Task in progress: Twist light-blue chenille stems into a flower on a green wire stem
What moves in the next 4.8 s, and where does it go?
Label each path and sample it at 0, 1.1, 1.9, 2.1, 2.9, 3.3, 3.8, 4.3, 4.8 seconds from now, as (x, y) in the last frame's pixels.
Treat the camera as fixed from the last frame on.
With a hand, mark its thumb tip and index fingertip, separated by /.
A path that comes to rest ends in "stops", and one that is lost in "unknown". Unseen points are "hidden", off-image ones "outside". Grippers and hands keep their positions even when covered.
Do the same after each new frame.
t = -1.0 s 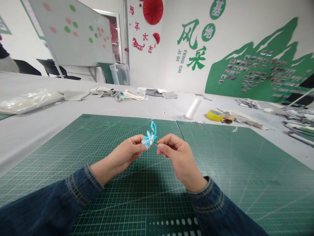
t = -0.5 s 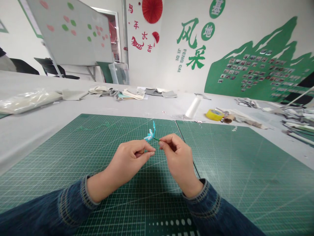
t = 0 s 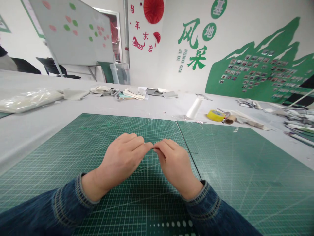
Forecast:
light-blue chenille flower on green wire stem: (153, 147) (153, 137) (139, 156) (137, 156) (153, 137) (147, 144) (133, 161) (155, 134) (153, 136)
left hand: (148, 148)/(151, 147) (153, 154)/(155, 156) (142, 140)/(143, 142) (140, 141)/(140, 144) (154, 154)/(156, 158) (147, 147)/(149, 146) (141, 148)/(139, 150) (153, 151)/(152, 152) (152, 152)/(155, 153)
right hand: (157, 148)/(154, 152) (162, 143)/(159, 143) (153, 152)/(149, 157) (152, 153)/(148, 158) (163, 143)/(160, 146) (156, 148)/(153, 152) (148, 158)/(145, 162) (159, 143)/(160, 143) (163, 143)/(159, 144)

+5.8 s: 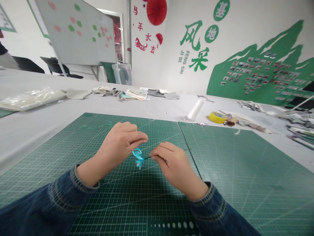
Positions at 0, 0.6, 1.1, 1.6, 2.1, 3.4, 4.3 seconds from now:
light-blue chenille flower on green wire stem: (140, 158) (160, 134) (151, 142) (139, 158) (152, 140) (142, 160) (154, 139)
left hand: (146, 139)/(146, 140) (157, 155)/(159, 159) (151, 150)/(153, 151) (144, 144)/(141, 144) (157, 160)/(152, 160) (147, 142)/(147, 145) (152, 150)/(153, 151)
right hand: (154, 154)/(149, 159) (164, 142)/(165, 144) (162, 146)/(158, 148) (153, 156)/(149, 160) (162, 146)/(157, 145) (155, 155)/(151, 159) (164, 145)/(158, 146)

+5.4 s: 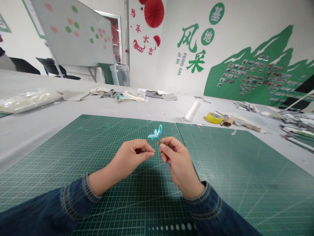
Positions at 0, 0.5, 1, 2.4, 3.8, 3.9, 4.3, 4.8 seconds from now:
light-blue chenille flower on green wire stem: (157, 135) (149, 142) (136, 162) (143, 154) (147, 143) (145, 153) (140, 158) (158, 135)
left hand: (153, 153)/(152, 155) (149, 152)/(150, 153) (141, 151)/(141, 153) (145, 144)/(145, 144) (146, 149)/(149, 147) (145, 147)/(147, 145) (143, 147)/(140, 149) (151, 147)/(157, 149)
right hand: (159, 144)/(161, 144) (159, 148)/(153, 150) (149, 158)/(144, 163) (155, 151)/(149, 154) (157, 149)/(151, 151) (156, 150)/(150, 153) (154, 155)/(148, 158) (162, 143)/(162, 142)

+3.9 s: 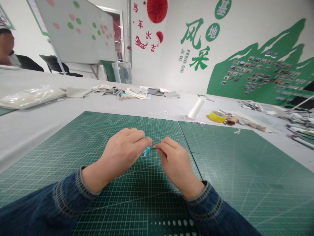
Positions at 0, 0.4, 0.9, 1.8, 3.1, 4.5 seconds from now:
light-blue chenille flower on green wire stem: (148, 149) (143, 155) (161, 132) (146, 150) (151, 139) (158, 134)
left hand: (148, 143)/(150, 142) (145, 144)/(142, 145) (154, 143)/(160, 146) (150, 143)/(148, 143) (151, 147)/(152, 148) (156, 142)/(157, 139)
right hand: (159, 147)/(153, 150) (157, 152)/(150, 155) (165, 140)/(165, 139) (159, 148)/(152, 151) (163, 146)/(155, 145) (160, 143)/(162, 145)

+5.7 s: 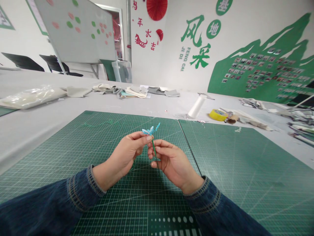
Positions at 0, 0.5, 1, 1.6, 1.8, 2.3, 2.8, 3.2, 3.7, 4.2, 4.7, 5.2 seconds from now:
light-blue chenille flower on green wire stem: (151, 133) (151, 134) (155, 134) (156, 133) (156, 133) (156, 135) (153, 137) (148, 149) (139, 158) (156, 135) (179, 124) (160, 133)
left hand: (153, 137)/(150, 141) (152, 138)/(150, 141) (156, 141)/(153, 141) (155, 142)/(152, 143) (155, 144)/(152, 145) (153, 146)/(155, 147) (151, 146)/(152, 146) (148, 141)/(148, 142) (144, 137)/(142, 138) (150, 145)/(148, 148) (138, 126)/(144, 130) (142, 128)/(143, 127)
right hand: (155, 148)/(152, 145) (155, 147)/(152, 146) (158, 143)/(160, 146) (158, 141)/(161, 145) (158, 142)/(161, 145) (160, 142)/(159, 142) (163, 144)/(157, 145) (159, 147)/(156, 151) (151, 155)/(146, 159) (163, 143)/(159, 141) (179, 133)/(178, 130) (165, 141)/(162, 138)

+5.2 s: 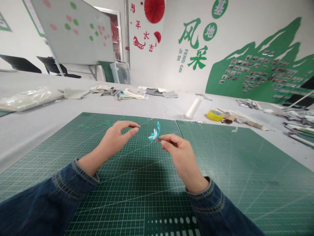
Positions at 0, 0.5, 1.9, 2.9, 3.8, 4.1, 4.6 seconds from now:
light-blue chenille flower on green wire stem: (156, 134) (146, 145) (164, 128) (160, 130) (180, 122) (188, 120) (190, 120)
left hand: (138, 130)/(139, 128) (145, 143)/(151, 138) (149, 145)/(152, 151) (146, 150)/(154, 129) (136, 137)/(134, 145) (131, 138)/(127, 145) (120, 140)/(125, 134)
right hand: (161, 142)/(158, 140) (156, 149)/(150, 149) (167, 137)/(165, 134) (163, 139)/(161, 137) (180, 131)/(179, 129) (186, 130)/(186, 127) (187, 129)/(187, 126)

